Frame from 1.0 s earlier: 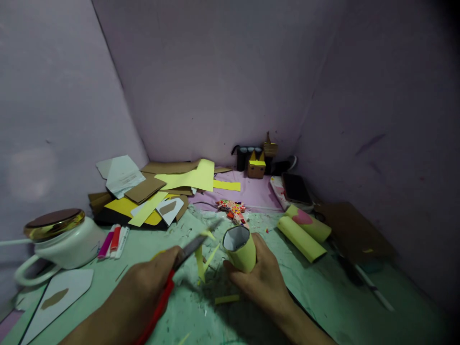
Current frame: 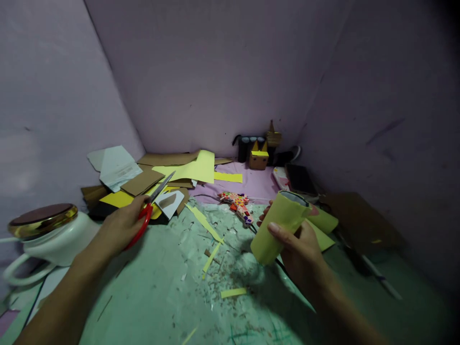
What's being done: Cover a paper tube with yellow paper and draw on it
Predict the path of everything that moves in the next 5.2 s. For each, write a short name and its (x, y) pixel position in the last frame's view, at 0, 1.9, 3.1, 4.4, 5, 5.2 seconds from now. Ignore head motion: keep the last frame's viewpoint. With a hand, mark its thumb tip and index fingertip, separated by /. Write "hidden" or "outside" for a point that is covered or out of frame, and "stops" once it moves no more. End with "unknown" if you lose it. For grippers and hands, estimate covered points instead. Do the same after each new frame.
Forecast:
long yellow paper tube: (279, 228) (269, 236) (252, 240) (229, 246) (221, 252) (222, 254)
left hand: (150, 209)/(149, 200) (208, 308)/(206, 312) (274, 289)/(259, 269) (243, 274)/(237, 239) (230, 246)/(228, 241) (233, 257)/(232, 236)
right hand: (268, 222)/(269, 214) (253, 235)/(259, 226) (245, 239)/(240, 225) (227, 280)/(215, 241) (252, 238)/(248, 241) (240, 231)/(240, 228)

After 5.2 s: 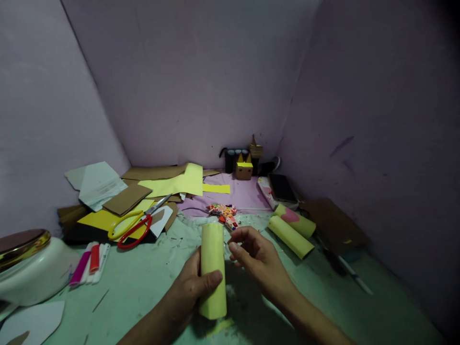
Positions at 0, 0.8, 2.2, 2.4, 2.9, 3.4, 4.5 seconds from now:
long yellow paper tube: (213, 270) (217, 264) (197, 245) (195, 243) (183, 238) (184, 240) (195, 238)
left hand: (223, 272)/(222, 249) (230, 280)/(224, 244) (208, 244)/(199, 229) (205, 242)/(195, 228) (184, 236)/(182, 227) (187, 239)/(185, 230) (206, 241)/(195, 222)
right hand: (229, 245)/(229, 241) (238, 248)/(238, 227) (286, 232)/(288, 226) (284, 245)/(284, 223) (287, 241)/(283, 221) (287, 241)/(283, 223) (276, 253)/(275, 229)

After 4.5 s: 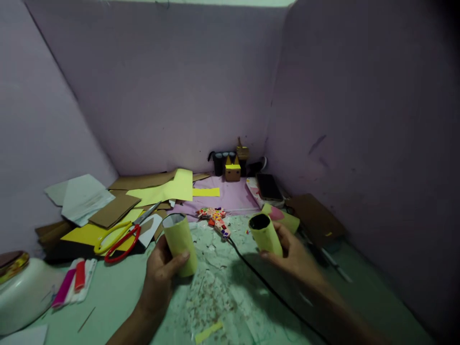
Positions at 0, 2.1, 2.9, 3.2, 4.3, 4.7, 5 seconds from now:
long yellow paper tube: (180, 245) (233, 248) (232, 255) (227, 243) (196, 255) (195, 253) (188, 254)
plain yellow paper tube: (267, 239) (226, 292) (211, 293) (194, 279) (194, 284) stops
yellow tube with pink heart: (282, 218) (282, 218) (282, 218) (279, 217) (269, 214) (271, 221) (248, 254)
left hand: (190, 247)/(180, 229) (224, 263)/(235, 238) (230, 328)/(224, 255) (207, 307)/(206, 258) (189, 267)/(176, 247) (189, 265)/(176, 245) (186, 263)/(169, 244)
right hand: (259, 252)/(259, 229) (249, 291)/(240, 268) (241, 265)/(241, 239) (230, 253)/(233, 230) (271, 221)/(268, 213) (267, 230)/(264, 210) (251, 276)/(239, 240)

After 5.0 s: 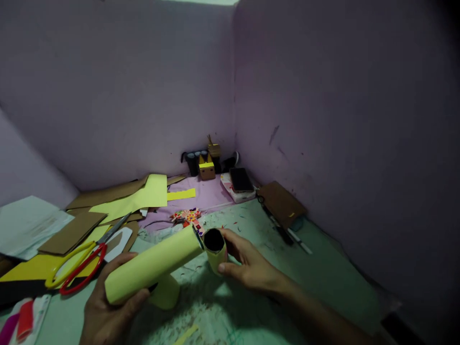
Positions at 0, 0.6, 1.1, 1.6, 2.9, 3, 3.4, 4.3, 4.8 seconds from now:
long yellow paper tube: (154, 265) (158, 264) (158, 262) (164, 262) (193, 251) (192, 253) (186, 255) (180, 257) (171, 246)
plain yellow paper tube: (165, 292) (165, 292) (165, 292) (165, 292) (166, 291) (164, 293) (159, 304) stops
yellow tube with pink heart: (216, 251) (214, 258) (216, 261) (217, 257) (203, 282) (203, 282) (203, 282) (207, 274) (209, 278)
left hand: (149, 275)/(133, 258) (157, 278)/(140, 256) (158, 281)/(140, 254) (157, 278)/(142, 254) (174, 315)/(173, 263) (170, 321)/(172, 262) (144, 323)/(140, 250) (157, 302)/(141, 256) (154, 280)/(149, 242)
right hand: (219, 272)/(207, 239) (213, 288)/(201, 243) (218, 292)/(209, 234) (200, 288)/(200, 221) (208, 258)/(208, 233) (207, 260)/(206, 234) (203, 260)/(201, 237) (205, 278)/(198, 232) (190, 265)/(189, 221)

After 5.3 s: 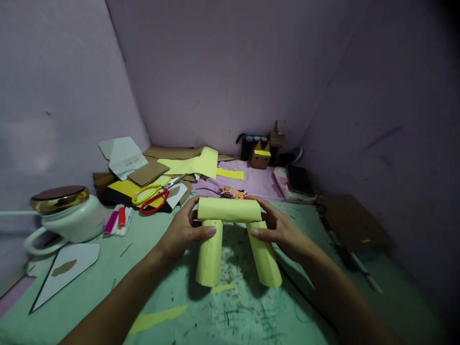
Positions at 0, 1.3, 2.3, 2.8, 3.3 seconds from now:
long yellow paper tube: (229, 210) (215, 205) stops
plain yellow paper tube: (209, 253) (201, 236) (204, 244) (226, 256) (227, 257)
yellow tube with pink heart: (264, 254) (256, 249) (256, 247) (246, 257) (248, 257)
left hand: (219, 229)/(210, 199) (198, 215)/(191, 204) (206, 218)/(203, 215) (228, 232)/(219, 239) (230, 230)/(222, 238)
right hand: (251, 232)/(246, 198) (239, 263)/(250, 198) (250, 220)/(247, 230) (235, 227)/(224, 240) (235, 228)/(226, 240)

